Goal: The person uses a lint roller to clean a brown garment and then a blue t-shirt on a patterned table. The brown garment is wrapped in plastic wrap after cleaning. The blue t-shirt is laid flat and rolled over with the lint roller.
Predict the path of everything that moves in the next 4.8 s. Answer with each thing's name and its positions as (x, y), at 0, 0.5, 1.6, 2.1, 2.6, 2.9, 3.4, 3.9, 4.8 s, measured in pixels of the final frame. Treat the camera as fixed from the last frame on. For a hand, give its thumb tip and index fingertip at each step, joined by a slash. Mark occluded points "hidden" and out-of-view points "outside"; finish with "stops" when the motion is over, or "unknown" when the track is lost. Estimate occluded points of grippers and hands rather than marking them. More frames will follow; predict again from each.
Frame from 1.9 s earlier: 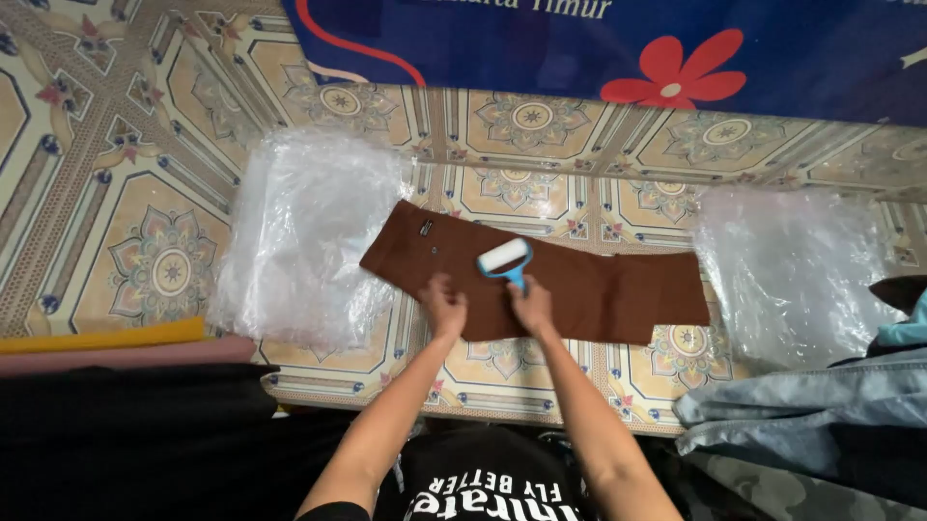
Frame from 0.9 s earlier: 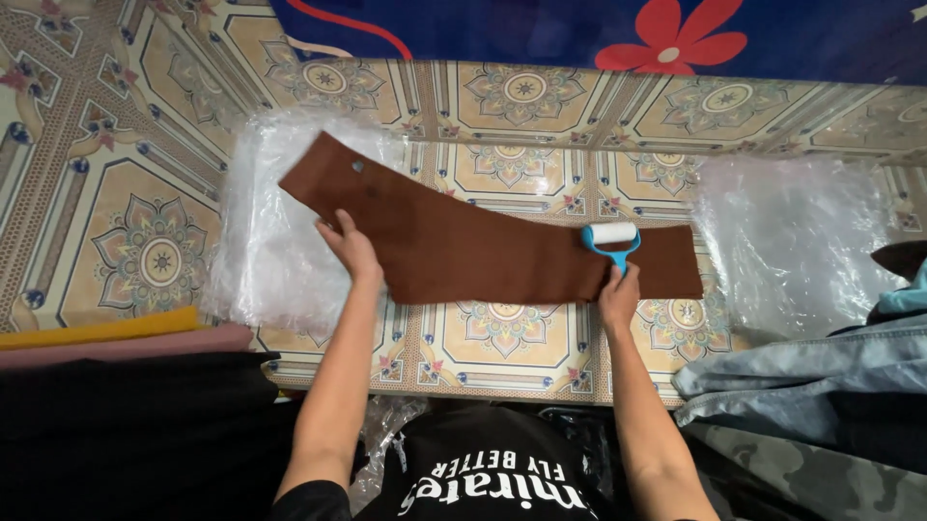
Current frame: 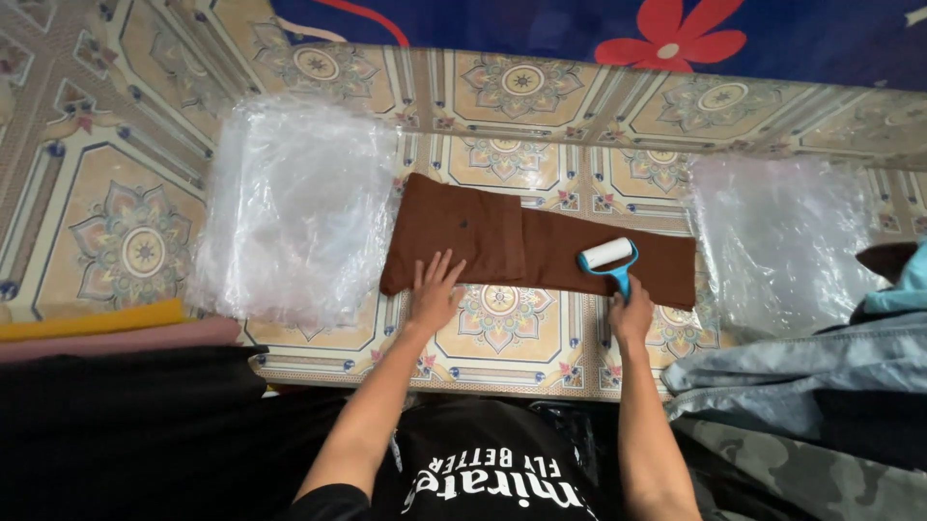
brown trousers: (521, 246) (524, 249) (524, 249) (524, 249) (524, 249) (528, 252) (531, 264) stops
blue and white lint roller: (610, 260) (505, 245) (440, 266) (429, 260) (515, 254) (522, 256) (535, 264) (529, 260) (501, 237)
left hand: (464, 287)/(466, 261) (434, 286)/(426, 257) (387, 268)/(395, 259) (373, 255)/(381, 243) (476, 301)/(481, 267) (492, 292)/(495, 281) (496, 301)/(500, 288) (478, 290)/(477, 258) (478, 283)/(482, 284)
right hand: (617, 293)/(628, 274) (516, 275)/(521, 259) (472, 284)/(458, 263) (463, 273)/(446, 254) (548, 272)/(541, 250) (554, 280)/(549, 258) (539, 293)/(549, 272) (531, 288)/(540, 277) (500, 265)/(513, 250)

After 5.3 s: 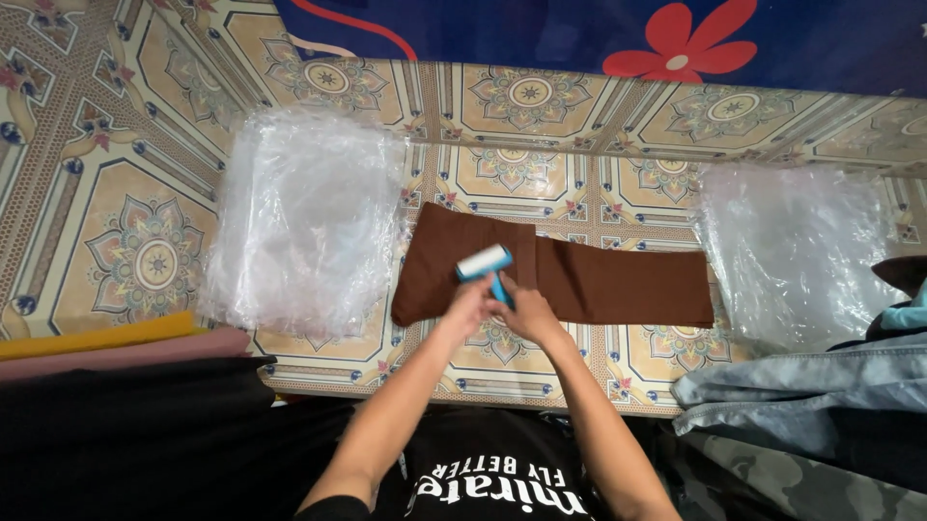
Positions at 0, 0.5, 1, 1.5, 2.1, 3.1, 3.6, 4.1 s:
brown trousers: (539, 275) (539, 275) (539, 275) (539, 275) (539, 275) (535, 266) (556, 264) (556, 273)
blue and white lint roller: (487, 269) (449, 241) (469, 280) (481, 273) (579, 300) (584, 263) (633, 278) (610, 287)
left hand: (495, 271)/(496, 281) (456, 242)/(462, 245) (483, 288)/(487, 288) (504, 282)/(503, 279) (428, 276)/(403, 261) (520, 220)/(512, 207) (502, 313)/(509, 278) (490, 296)/(501, 283)
right hand: (487, 306)/(495, 279) (520, 300)/(536, 277) (519, 299)/(536, 277) (505, 296)/(500, 269) (603, 309)/(594, 291) (604, 295)/(601, 288) (617, 295)/(630, 303) (607, 314)/(625, 310)

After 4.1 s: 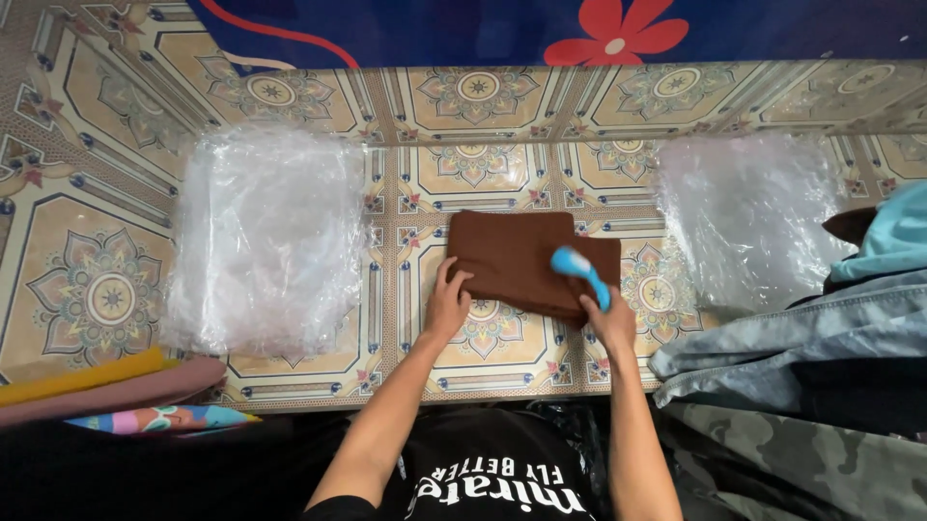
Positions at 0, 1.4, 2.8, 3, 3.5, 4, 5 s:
brown trousers: (527, 263) (522, 265) (522, 265) (522, 265) (522, 265) (522, 265) (460, 234)
blue and white lint roller: (579, 271) (554, 293) (581, 234) (538, 229) (456, 256) (601, 285) (527, 261)
left hand: (462, 294)/(472, 279) (447, 287)/(452, 275) (474, 300)/(480, 281) (471, 299)/(470, 297) (402, 282)/(407, 282) (437, 289)/(431, 280) (404, 202)/(401, 196)
right hand: (579, 298)/(597, 291) (578, 305)/(574, 289) (601, 243)/(605, 232) (562, 236)/(559, 222) (478, 258)/(470, 247) (622, 292)/(618, 279) (543, 280)/(546, 260)

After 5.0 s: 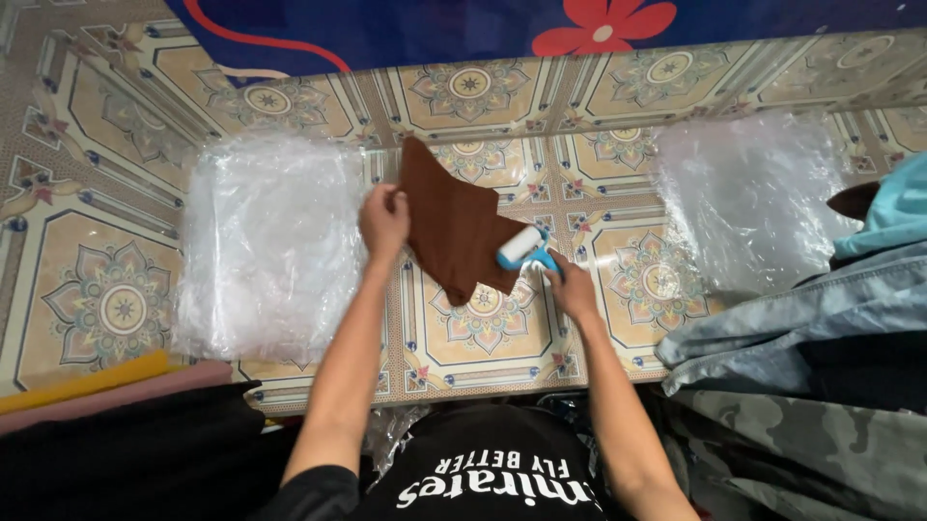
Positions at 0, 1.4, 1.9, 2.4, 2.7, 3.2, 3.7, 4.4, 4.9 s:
brown trousers: (458, 227) (480, 264) (468, 266) (457, 252) stops
blue and white lint roller: (527, 252) (534, 265) (483, 211) (515, 281) (511, 230) (526, 285) (437, 301) (476, 215) (474, 240)
left hand: (401, 198)/(397, 192) (423, 248)/(413, 233) (500, 309)/(468, 260) (449, 308)/(451, 245) (457, 304)/(454, 245) (452, 296)/(442, 258) (385, 257)/(385, 244) (463, 288)/(437, 257) (442, 292)/(423, 260)
right hand: (544, 271)/(546, 251) (543, 293)/(549, 272) (497, 233)/(500, 212) (512, 302)/(523, 289) (506, 252)/(518, 238) (543, 296)/(541, 282) (461, 312)/(452, 301) (489, 240)/(498, 217) (479, 262)/(486, 243)

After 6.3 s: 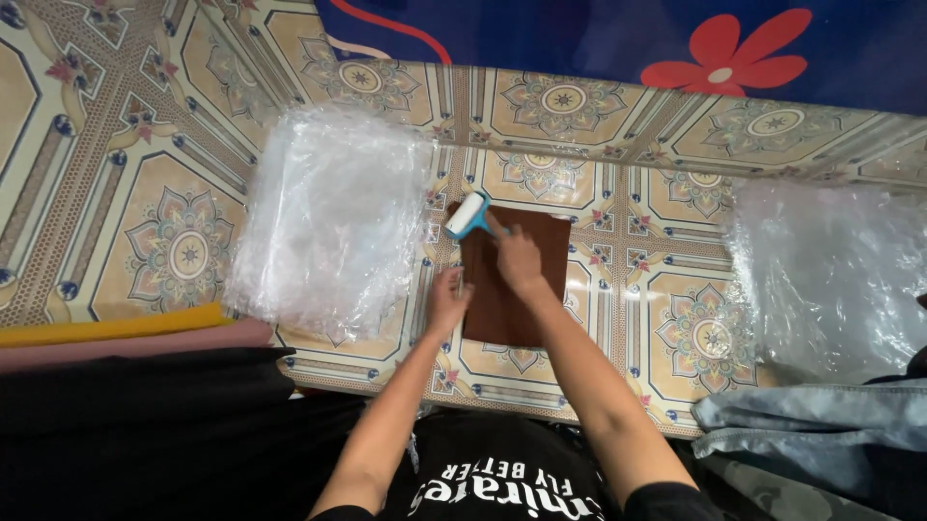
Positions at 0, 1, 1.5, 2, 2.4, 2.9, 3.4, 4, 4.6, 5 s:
blue and white lint roller: (471, 219) (561, 245) (482, 270) (593, 289) (614, 293) stops
clear plastic bag: hidden hidden hidden hidden hidden hidden (338, 218) (480, 275) (482, 279) (479, 267)
clear plastic bag: hidden hidden hidden hidden hidden hidden hidden (456, 284) (454, 287) (387, 268)
left hand: (472, 284)/(463, 268) (489, 307)/(483, 269) (455, 287)/(456, 261) (500, 324)/(490, 281) (506, 317)/(503, 276) (393, 277)/(371, 252) (366, 258)/(363, 258) (530, 320)/(526, 291) (499, 286)/(472, 264) (387, 261)/(347, 245)
right hand: (496, 242)/(488, 214) (592, 239)/(602, 250) (521, 285)/(505, 268) (634, 312)/(620, 289) (597, 296)/(619, 275) (505, 311)/(518, 276) (509, 317)/(519, 279) (537, 278)/(532, 274) (537, 280)/(534, 276) (528, 276)/(526, 275)

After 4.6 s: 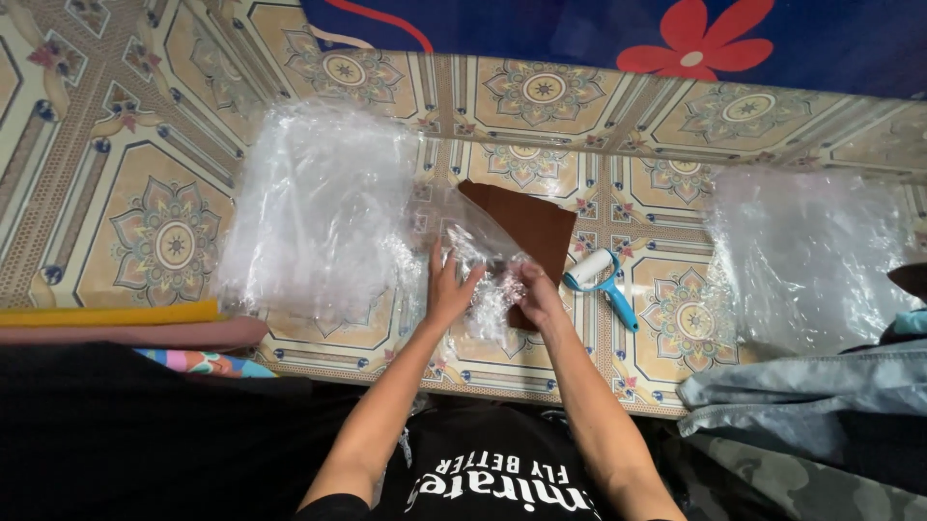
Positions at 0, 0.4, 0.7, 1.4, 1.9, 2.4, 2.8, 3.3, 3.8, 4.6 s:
brown trousers: (517, 252) (517, 252) (517, 252) (517, 252) (517, 252) (517, 252) (517, 252) (517, 245) (546, 272) (549, 263)
clear plastic bag: (471, 265) (467, 255) (429, 247) (459, 253) (482, 255) (488, 258) (489, 256) (483, 251) (502, 263) (479, 196)
clear plastic bag: (442, 268) (375, 251) (340, 243) (345, 235) (303, 234) (314, 227) (296, 225) (302, 233) stops
left hand: (486, 267)/(459, 247) (375, 245)/(335, 229) (442, 259)/(407, 229) (415, 229)/(407, 226) (378, 220)/(389, 189) (385, 229)/(378, 207) (392, 219)/(376, 192) (504, 336)/(508, 279) (480, 287)/(485, 286) (451, 229)/(447, 223)
right hand: (525, 263)/(522, 260) (515, 260)/(513, 260) (467, 263)/(468, 263) (509, 242)/(505, 244) (543, 260)/(548, 260) (545, 278)/(553, 259) (567, 294)/(574, 281) (539, 287)/(562, 270) (574, 296)/(593, 284) (565, 284)/(580, 254)

